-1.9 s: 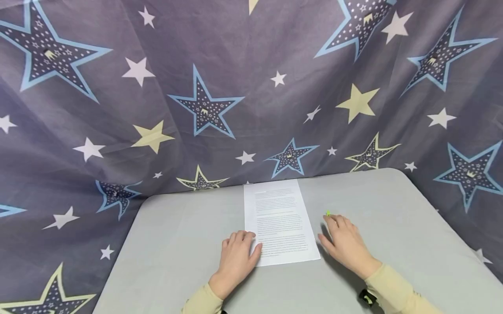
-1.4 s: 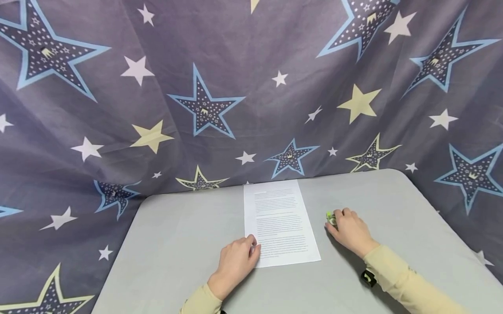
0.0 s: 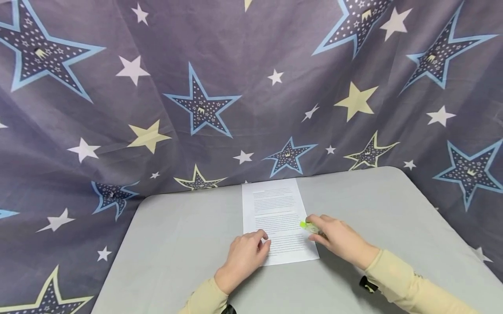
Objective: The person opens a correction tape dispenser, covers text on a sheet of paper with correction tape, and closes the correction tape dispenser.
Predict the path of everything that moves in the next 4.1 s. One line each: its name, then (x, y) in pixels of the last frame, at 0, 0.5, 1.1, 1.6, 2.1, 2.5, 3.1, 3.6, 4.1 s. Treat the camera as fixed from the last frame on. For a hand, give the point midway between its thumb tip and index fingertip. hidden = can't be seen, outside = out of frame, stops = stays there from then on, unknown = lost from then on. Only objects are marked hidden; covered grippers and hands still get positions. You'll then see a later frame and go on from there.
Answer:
green correction tape dispenser: (310, 228) (304, 241) (302, 239) (302, 236) (299, 209) (291, 195) (284, 193) stops
left hand: (261, 239) (284, 239) (286, 244) (288, 243) (265, 218) (259, 204) stops
right hand: (300, 229) (299, 241) (294, 242) (290, 238) (290, 210) (283, 196) (278, 194) stops

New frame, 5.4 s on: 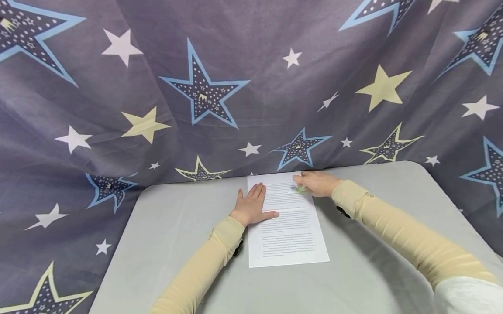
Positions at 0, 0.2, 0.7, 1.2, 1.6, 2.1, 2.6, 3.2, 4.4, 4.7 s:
green correction tape dispenser: (301, 188) (302, 188) (305, 187) (310, 191) (312, 202) (311, 215) (313, 231) (306, 243) stops
right hand: (296, 187) (297, 186) (298, 185) (304, 191) (305, 202) (305, 215) (305, 231) (299, 244) (298, 241) (299, 246)

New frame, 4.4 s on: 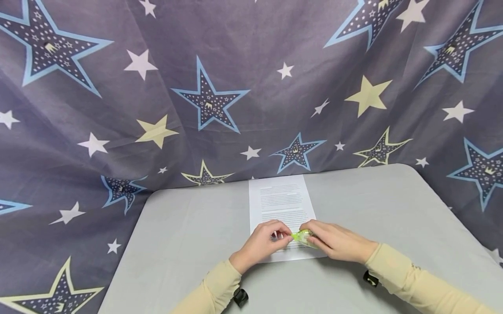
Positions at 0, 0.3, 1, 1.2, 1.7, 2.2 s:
green correction tape dispenser: (303, 236) (305, 239) (317, 228) (321, 220) (325, 199) (328, 186)
left hand: (285, 236) (285, 238) (270, 230) (264, 227) (260, 228) (259, 228)
right hand: (296, 235) (297, 240) (310, 229) (315, 221) (319, 202) (321, 188)

